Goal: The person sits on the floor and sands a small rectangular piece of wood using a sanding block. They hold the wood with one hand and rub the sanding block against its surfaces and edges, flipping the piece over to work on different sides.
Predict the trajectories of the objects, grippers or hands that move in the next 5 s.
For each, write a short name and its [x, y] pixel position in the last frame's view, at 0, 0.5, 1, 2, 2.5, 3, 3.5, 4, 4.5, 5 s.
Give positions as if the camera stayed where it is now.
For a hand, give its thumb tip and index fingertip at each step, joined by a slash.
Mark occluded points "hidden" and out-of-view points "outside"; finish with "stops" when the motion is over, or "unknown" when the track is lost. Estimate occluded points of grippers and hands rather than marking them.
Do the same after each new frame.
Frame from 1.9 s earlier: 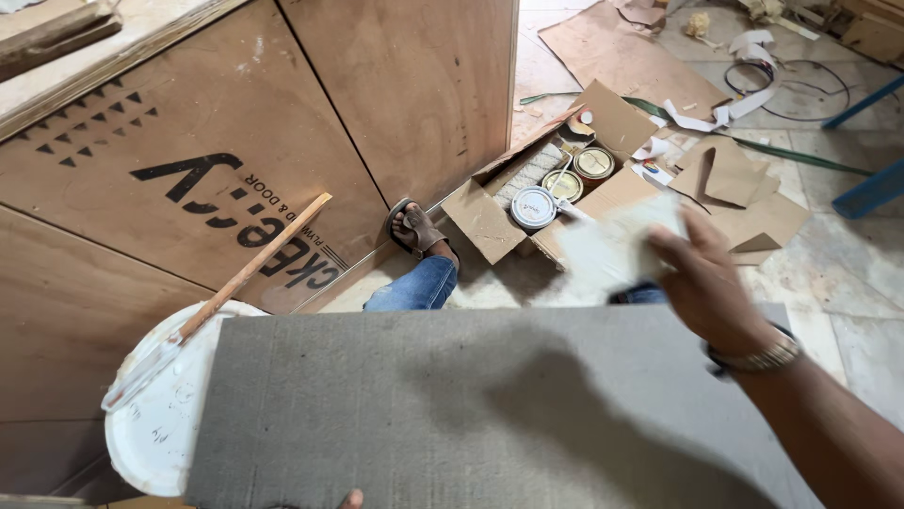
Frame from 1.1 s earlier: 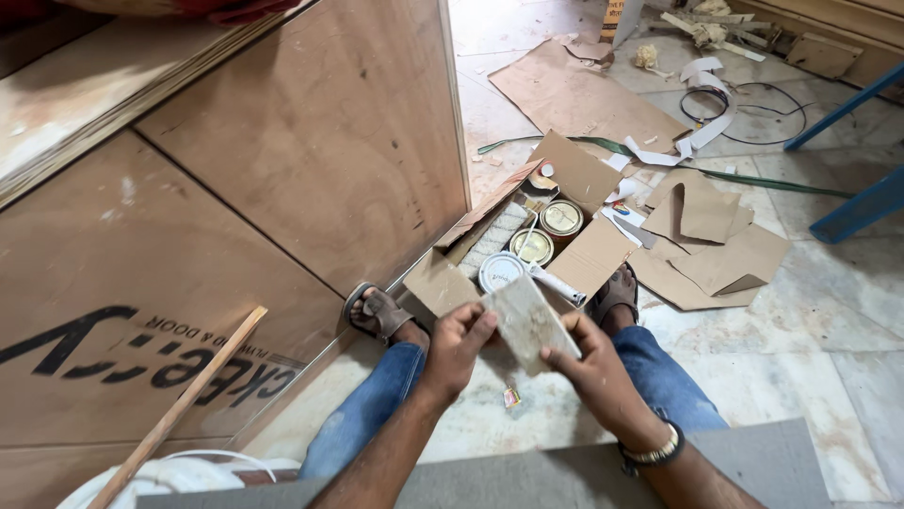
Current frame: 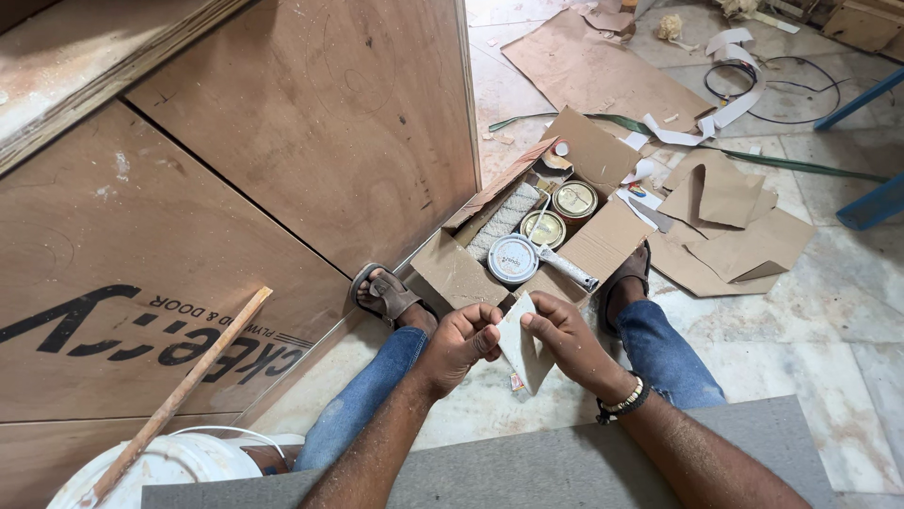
small off-white rectangular piece: [525, 342] [514, 332] [508, 329] [512, 332] [513, 341] [515, 361] [516, 358] [514, 353] [521, 362] [518, 362]
left hand: [494, 330]/[502, 327] [480, 335]/[483, 334] [461, 329]/[477, 321] [477, 331]/[462, 331] [475, 335]/[468, 321] [473, 332]/[464, 329] [478, 335]/[470, 330] [474, 327]/[469, 316] [474, 340]/[477, 331] [468, 340]/[471, 341]
right hand: [525, 317]/[517, 320] [513, 313]/[504, 309] [507, 310]/[505, 309] [502, 315]/[506, 314] [509, 320]/[507, 323] [500, 334]/[500, 330] [501, 326]/[506, 323] [501, 325]/[501, 319] [505, 326]/[498, 326] [500, 331]/[495, 326]

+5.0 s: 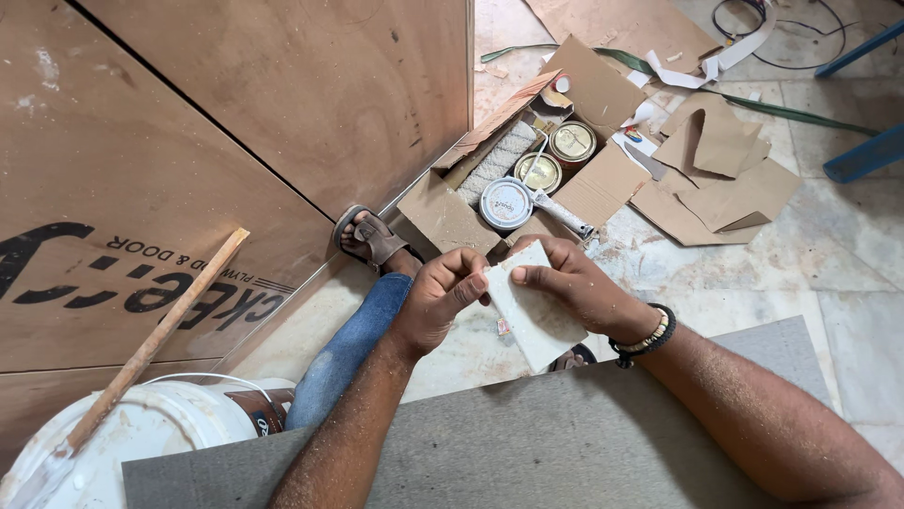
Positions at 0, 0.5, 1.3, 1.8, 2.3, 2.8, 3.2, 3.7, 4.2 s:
small off-white rectangular piece: [535, 305] [539, 310] [548, 308] [540, 311] [538, 300] [516, 309] [515, 311] [528, 292] [532, 294]
left hand: [484, 280]/[485, 282] [488, 289]/[491, 288] [498, 289]/[500, 281] [494, 286]/[495, 292] [490, 272]/[479, 278] [494, 265]/[482, 250] [494, 267]/[491, 255] [501, 269]/[498, 262] [498, 274]/[495, 261]
right hand: [517, 272]/[510, 268] [517, 279]/[510, 275] [528, 275]/[526, 282] [520, 277]/[518, 286] [515, 286]/[519, 275] [512, 273]/[513, 284] [513, 269]/[491, 264] [531, 246]/[507, 238] [527, 249]/[509, 247]

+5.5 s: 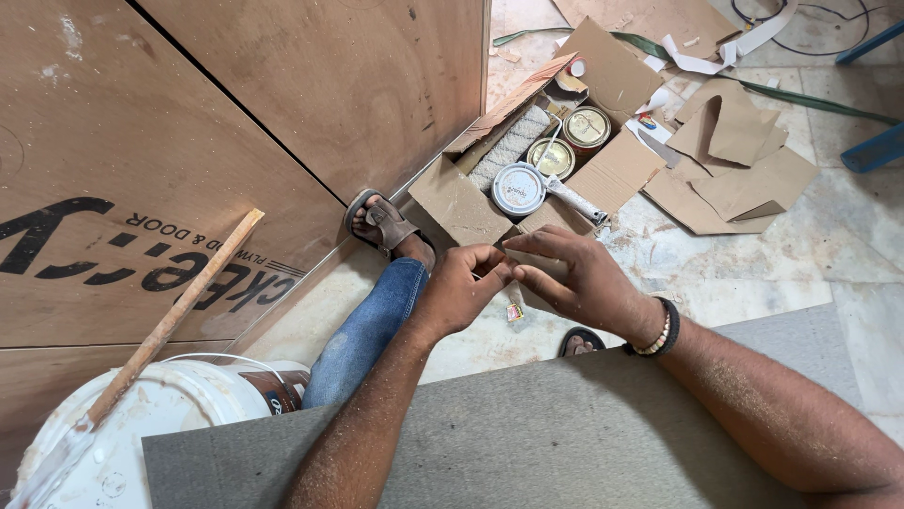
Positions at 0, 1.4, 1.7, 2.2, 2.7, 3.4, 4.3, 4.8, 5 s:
left hand: [514, 268]/[509, 274] [511, 259]/[517, 250] [517, 263]/[521, 254] [521, 271]/[530, 275] [522, 261]/[517, 261] [530, 270]/[518, 263] [537, 274]/[531, 267] [537, 271]/[525, 260] [535, 270]/[524, 263]
right hand: [520, 271]/[512, 249] [541, 238]/[534, 236] [543, 239]/[527, 235] [542, 254]/[529, 250] [542, 244]/[544, 240] [538, 246]/[546, 242] [545, 235]/[549, 240] [549, 232]/[551, 237] [546, 237]/[550, 244]

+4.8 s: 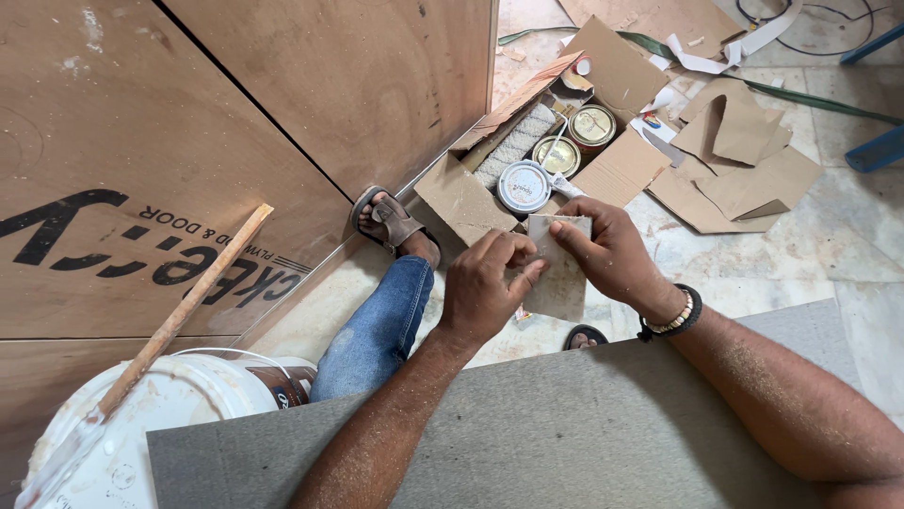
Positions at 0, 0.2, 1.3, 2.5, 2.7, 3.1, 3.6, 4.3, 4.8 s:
left hand: [541, 267]/[529, 256] [539, 265]/[529, 258] [529, 248]/[515, 251] [514, 238]/[518, 236] [514, 241]/[518, 235] [517, 247]/[521, 246] [517, 252]/[533, 251] [528, 250]/[530, 254] [532, 248]/[542, 255]
right hand: [554, 228]/[555, 233] [550, 233]/[555, 241] [552, 234]/[556, 234] [538, 259]/[536, 248] [538, 264]/[536, 261] [545, 256]/[534, 249] [546, 258]/[531, 258] [555, 227]/[542, 224] [559, 216]/[536, 212]

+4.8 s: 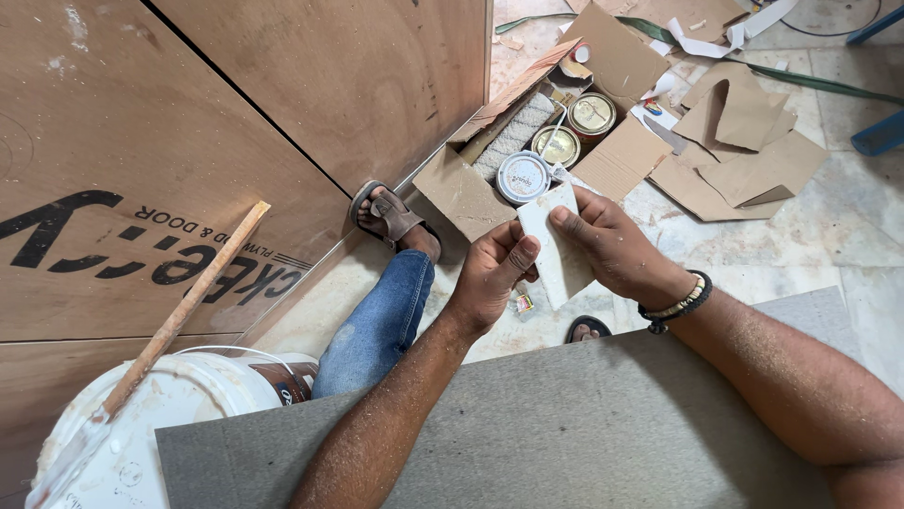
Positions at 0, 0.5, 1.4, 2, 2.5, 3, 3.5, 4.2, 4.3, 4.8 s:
small off-white rectangular piece: [557, 245] [620, 218] [547, 239] [613, 170] [552, 229] [553, 233] [559, 229] [569, 219] [618, 173] [555, 233]
left hand: [532, 242]/[543, 248] [541, 257]/[543, 266] [521, 238]/[524, 240] [518, 233]/[526, 242] [530, 242]/[529, 240] [529, 241]/[545, 233] [525, 238]/[530, 239] [528, 240]/[535, 247] [525, 247]/[529, 256] [537, 244]/[521, 219]
right hand: [559, 209]/[536, 205] [619, 160]/[596, 202] [558, 209]/[550, 196] [611, 154]/[608, 149] [560, 198]/[556, 189] [560, 199]/[551, 188] [562, 196]/[558, 190] [581, 178]/[583, 172] [607, 157]/[612, 150] [561, 204]/[571, 200]

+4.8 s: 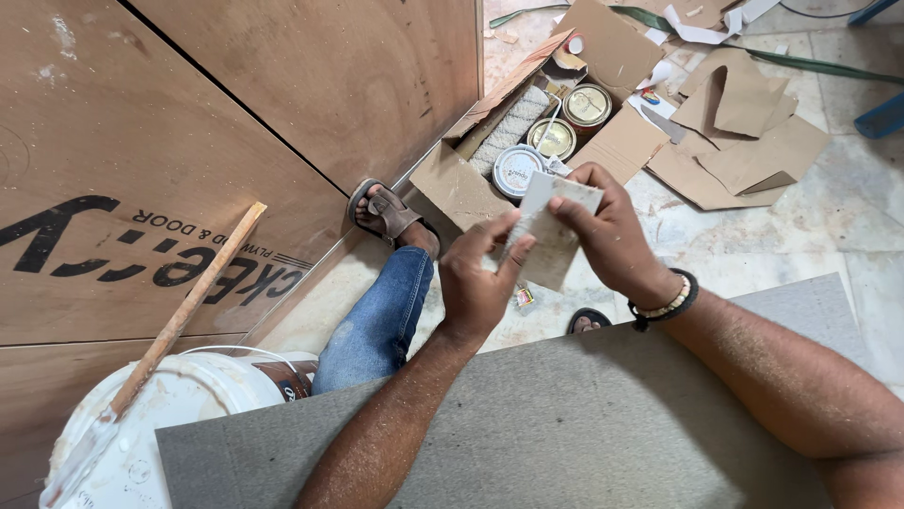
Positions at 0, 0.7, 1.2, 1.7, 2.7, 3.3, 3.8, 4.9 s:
small off-white rectangular piece: [551, 230] [559, 241] [562, 222] [532, 215] [552, 212] [500, 216] [510, 216] [516, 218]
left hand: [533, 241]/[516, 216] [538, 249]/[528, 226] [557, 273]/[544, 236] [510, 227]/[506, 219] [531, 265]/[509, 235] [512, 237]/[496, 209] [521, 243]/[507, 210] [505, 229]/[509, 214]
right hand: [556, 201]/[567, 196] [570, 197]/[549, 193] [576, 186]/[556, 183] [554, 205]/[558, 165] [543, 237]/[565, 227] [540, 231]/[538, 204] [535, 232]/[537, 221] [541, 227]/[559, 224]

